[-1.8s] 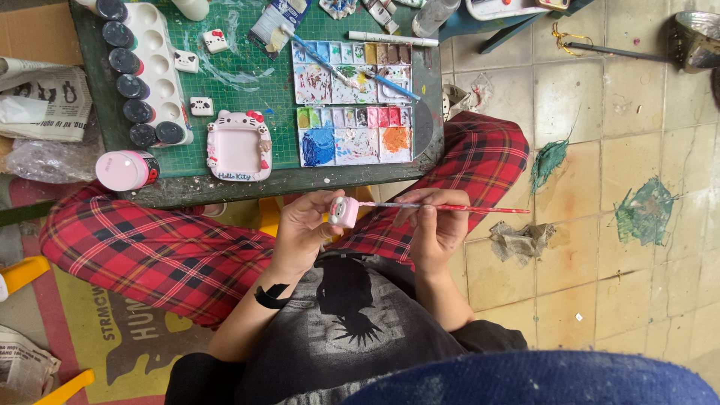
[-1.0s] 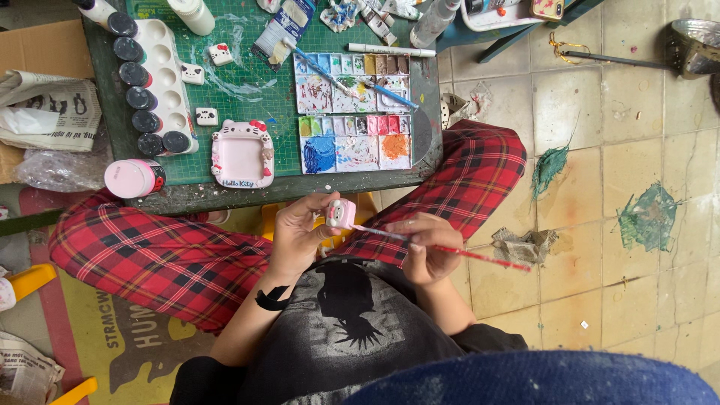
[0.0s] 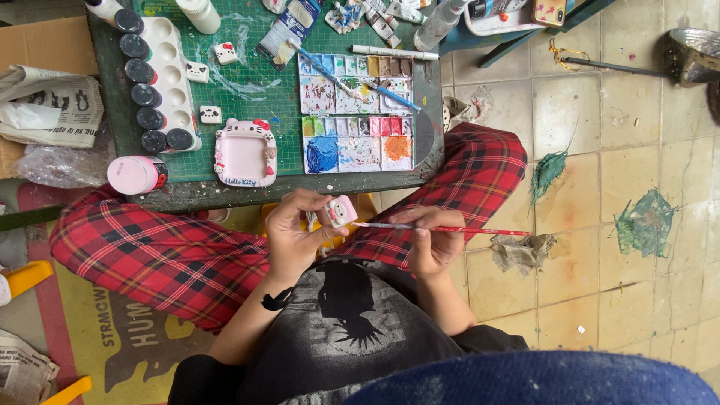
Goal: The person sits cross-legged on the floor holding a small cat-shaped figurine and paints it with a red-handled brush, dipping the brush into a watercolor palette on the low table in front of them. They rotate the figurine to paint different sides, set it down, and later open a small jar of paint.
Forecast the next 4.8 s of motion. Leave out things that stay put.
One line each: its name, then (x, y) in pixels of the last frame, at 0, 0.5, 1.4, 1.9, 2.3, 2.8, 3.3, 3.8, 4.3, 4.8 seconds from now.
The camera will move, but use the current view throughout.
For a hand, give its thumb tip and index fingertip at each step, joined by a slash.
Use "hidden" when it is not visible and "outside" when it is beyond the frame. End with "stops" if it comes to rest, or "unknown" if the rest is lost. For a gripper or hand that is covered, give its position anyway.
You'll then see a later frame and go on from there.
red-handled paintbrush: (440, 228) (444, 237) (431, 254) (434, 252) (441, 233) (441, 242) (442, 250) (435, 259) (433, 267) (437, 260)
right hand: (419, 227)/(426, 221) (422, 227)/(432, 224) (405, 241)/(419, 238) (404, 241)/(416, 239) (416, 225)/(424, 221) (410, 232)/(422, 228) (414, 237)/(427, 235) (402, 247)/(421, 246) (396, 250)/(412, 255) (402, 247)/(419, 246)

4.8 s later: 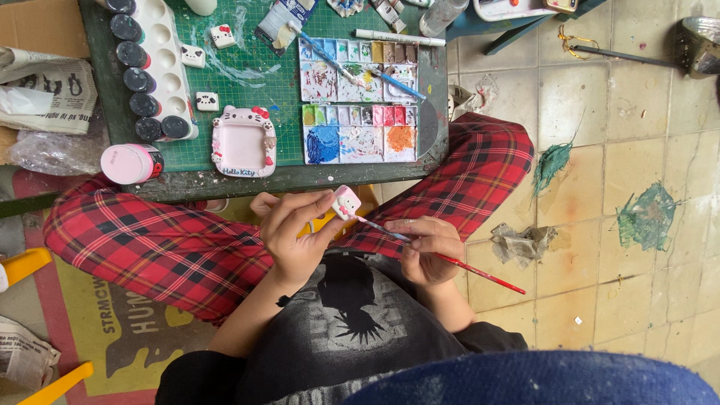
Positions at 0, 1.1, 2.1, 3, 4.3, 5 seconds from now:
small pink cat figurine: (347, 202) (341, 204) (341, 203) (344, 207) (344, 204) (331, 196)
red-handled paintbrush: (440, 255) (435, 245) (441, 238) (451, 225) (444, 223) (418, 251)
left hand: (349, 218)/(333, 200) (336, 222)/(331, 186) (342, 223)/(328, 195) (345, 225)/(328, 205) (348, 224)/(328, 200) (329, 212)/(330, 181)
right hand: (405, 241)/(422, 241) (409, 239)/(418, 234) (416, 231)/(415, 232) (430, 219)/(434, 212) (421, 220)/(425, 212) (394, 238)/(395, 242)

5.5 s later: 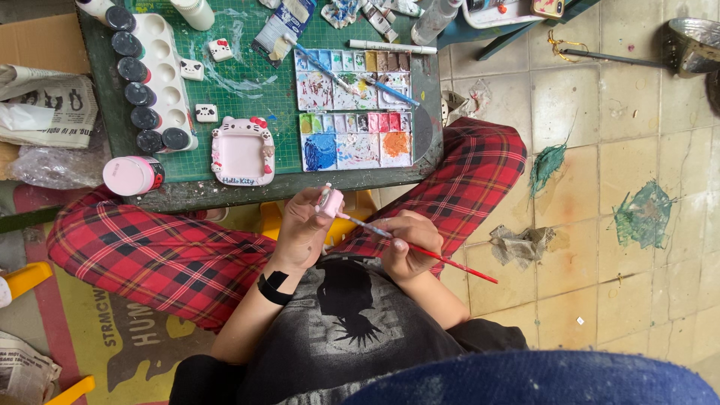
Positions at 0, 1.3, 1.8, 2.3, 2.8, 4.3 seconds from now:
small pink cat figurine: (330, 202) (326, 198) (325, 197) (327, 198) (328, 199) (312, 189)
red-handled paintbrush: (419, 249) (411, 229) (415, 221) (416, 229) (419, 211) (381, 247)
left hand: (324, 217)/(330, 186) (319, 216)/(331, 186) (319, 211)/(325, 177) (325, 211)/(326, 177) (327, 212)/(323, 178) (296, 207)/(323, 191)
right hand: (394, 239)/(395, 239) (395, 220)/(402, 213) (401, 212)/(403, 207) (399, 221)/(401, 216) (406, 203)/(404, 203) (362, 234)/(366, 232)

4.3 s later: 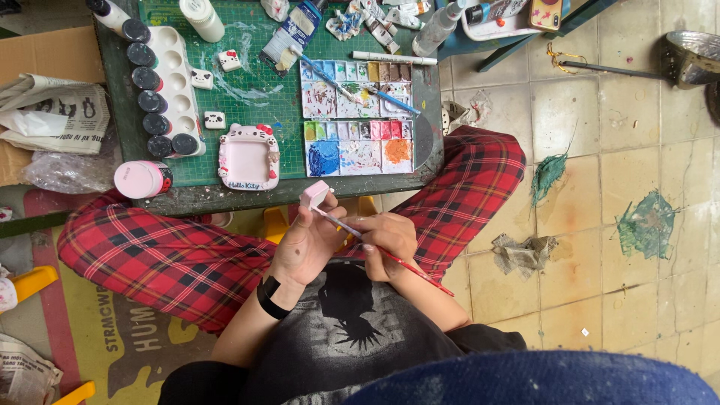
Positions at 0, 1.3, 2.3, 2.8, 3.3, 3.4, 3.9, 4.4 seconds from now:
small pink cat figurine: (315, 195) (317, 194) (283, 179) (284, 176) (315, 181) (317, 184) (325, 188) (330, 190)
red-handled paintbrush: (382, 251) (392, 187) (427, 147) (413, 142) (406, 190) (405, 195) (412, 191) (425, 185)
left hand: (299, 211)/(326, 196) (295, 203)/(323, 198) (267, 194)/(293, 179) (268, 187)/(295, 183) (296, 190)/(320, 187) (298, 191)/(324, 191) (305, 195)/(330, 190) (312, 199)/(333, 191)
right hand: (364, 238)/(367, 236) (375, 185)/(379, 179) (407, 126)/(413, 127) (387, 122)/(395, 122) (386, 183)/(388, 180) (374, 189)/(378, 187) (382, 186)/(385, 185) (390, 180)/(391, 180)

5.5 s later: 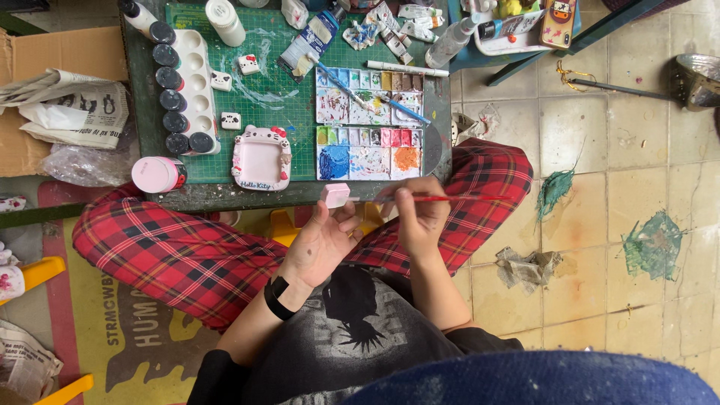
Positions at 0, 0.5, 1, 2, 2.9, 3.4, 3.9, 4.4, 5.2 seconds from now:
red-handled paintbrush: (433, 199) (434, 196) (425, 218) (411, 235) (420, 228) (409, 239) (419, 223) (420, 220) (447, 220)
left hand: (316, 205)/(339, 194) (317, 205)/(339, 197) (315, 204)/(339, 196) (311, 203)/(338, 198) (312, 204)/(338, 197) (314, 203)/(342, 195) (316, 208)/(338, 194) (316, 206)/(341, 195) (340, 217)/(322, 207)
right hand: (402, 188)/(400, 191) (407, 189)/(407, 190) (398, 201)/(401, 201) (389, 215)/(392, 214) (402, 210)/(403, 207) (384, 222)/(385, 221) (397, 211)/(396, 209) (399, 210)/(399, 207) (419, 211)/(421, 207)

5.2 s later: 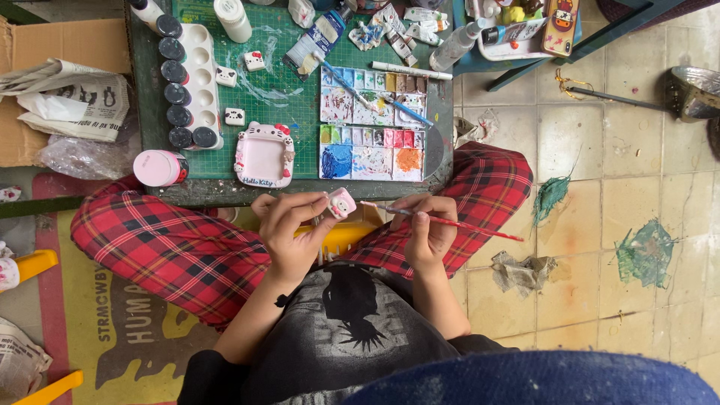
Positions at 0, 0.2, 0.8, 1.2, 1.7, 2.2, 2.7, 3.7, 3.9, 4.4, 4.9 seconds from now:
small pink cat figurine: (341, 204) (344, 206) (348, 211) (349, 210) (348, 213) (348, 213) (345, 213) (351, 221) (352, 221) (336, 238) (336, 237)
red-handled paintbrush: (448, 222) (443, 221) (446, 209) (447, 212) (445, 190) (439, 198) (430, 198) (445, 222) (454, 220) (444, 224) (445, 246)
left hand: (341, 216)/(324, 206) (339, 215)/(331, 210) (339, 219)/(338, 220) (337, 224)/(344, 220) (340, 229)/(348, 227) (338, 227)/(345, 227) (332, 229)/(340, 222) (341, 229)/(341, 216) (344, 231)/(343, 216) (325, 245)/(340, 221) (322, 242)/(341, 220)
right hand: (420, 212)/(422, 208) (421, 210)/(421, 205) (423, 203)/(418, 203) (419, 203)/(417, 202) (416, 187)/(412, 191) (410, 194)/(406, 198) (402, 194)/(399, 196) (402, 211)/(403, 212) (414, 207)/(414, 206) (425, 221)/(414, 218) (419, 239)/(408, 238)

